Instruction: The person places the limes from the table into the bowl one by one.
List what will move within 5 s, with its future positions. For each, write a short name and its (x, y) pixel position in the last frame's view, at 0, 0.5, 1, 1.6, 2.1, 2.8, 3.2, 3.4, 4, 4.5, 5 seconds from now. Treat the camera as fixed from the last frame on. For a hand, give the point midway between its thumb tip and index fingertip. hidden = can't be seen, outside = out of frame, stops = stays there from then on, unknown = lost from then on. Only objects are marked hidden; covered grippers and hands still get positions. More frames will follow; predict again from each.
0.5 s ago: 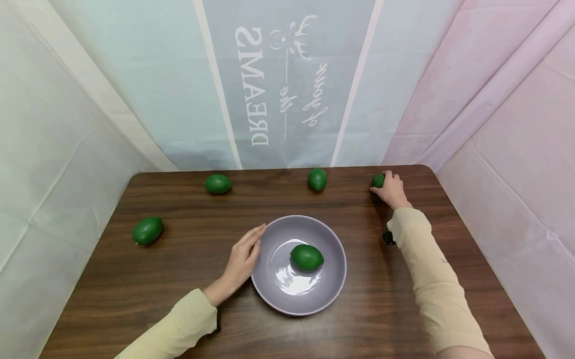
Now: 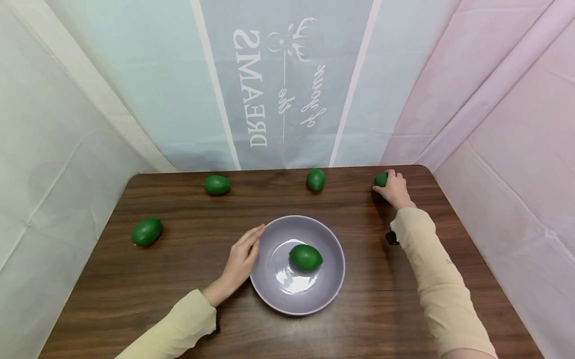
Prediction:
green lime: (382, 181) (384, 177) (385, 177) (386, 175) (386, 175) (385, 176) (382, 176) (381, 178) (376, 180) (374, 184) (370, 187)
right hand: (388, 179) (390, 176) (390, 176) (391, 174) (391, 174) (389, 175) (386, 175) (384, 176) (379, 180) (376, 182) (371, 187)

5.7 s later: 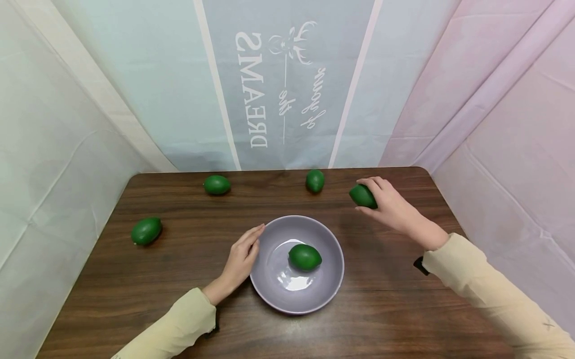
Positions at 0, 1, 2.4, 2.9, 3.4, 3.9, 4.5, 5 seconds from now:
green lime: (363, 196) (355, 206) (337, 225) (331, 233) (327, 240) (321, 248) (314, 257) (310, 263)
right hand: (363, 196) (353, 207) (336, 228) (329, 236) (324, 244) (318, 253) (311, 261) (308, 268)

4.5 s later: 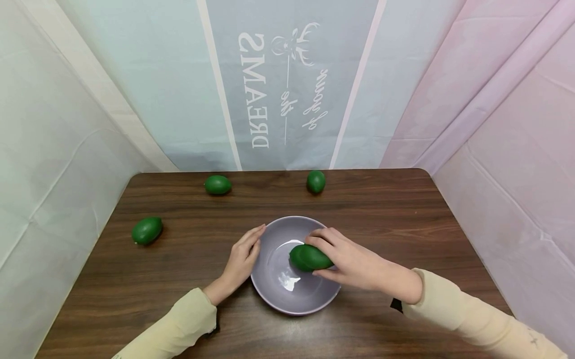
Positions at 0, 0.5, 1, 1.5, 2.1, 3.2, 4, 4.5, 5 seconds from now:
green lime: (315, 258) (311, 264) (309, 270) (306, 275) (303, 280) (302, 285) stops
right hand: (313, 261) (309, 269) (305, 275) (303, 282) (299, 286) (299, 292) (299, 290) (299, 284) (302, 276)

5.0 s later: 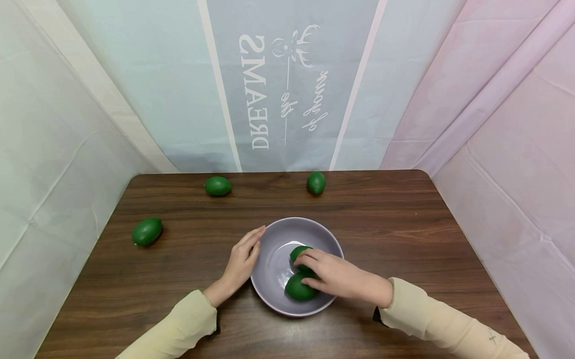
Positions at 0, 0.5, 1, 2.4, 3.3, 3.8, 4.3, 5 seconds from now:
right hand: (302, 277) (309, 265) (317, 254) (332, 230) (338, 216) (337, 210) (334, 203) (332, 193)

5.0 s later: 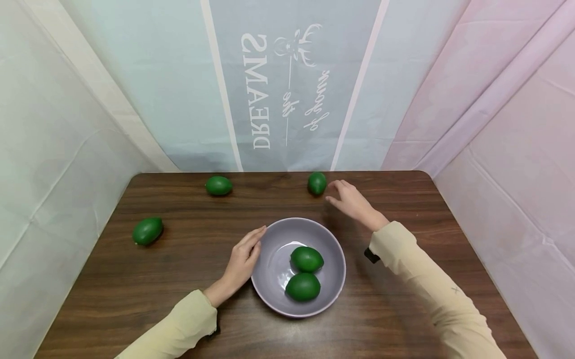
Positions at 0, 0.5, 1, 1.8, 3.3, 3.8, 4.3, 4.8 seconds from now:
right hand: (333, 193) (332, 186) (332, 180) (328, 175) (316, 179) (317, 185) (320, 188) (325, 189)

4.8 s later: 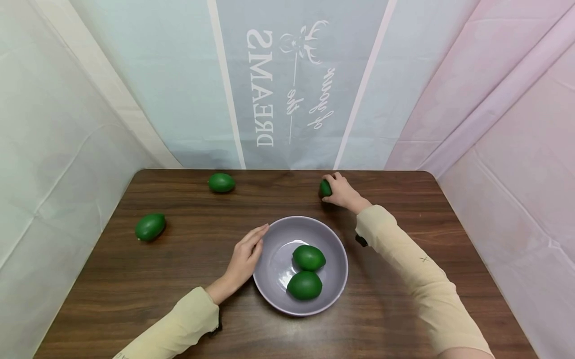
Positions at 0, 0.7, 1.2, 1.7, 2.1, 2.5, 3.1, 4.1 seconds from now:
green lime: (326, 188) (330, 191) (330, 193) (330, 196) (331, 198) (330, 201) (325, 204) (317, 213)
right hand: (328, 188) (330, 191) (330, 194) (329, 197) (329, 200) (328, 203) (321, 207) (312, 215)

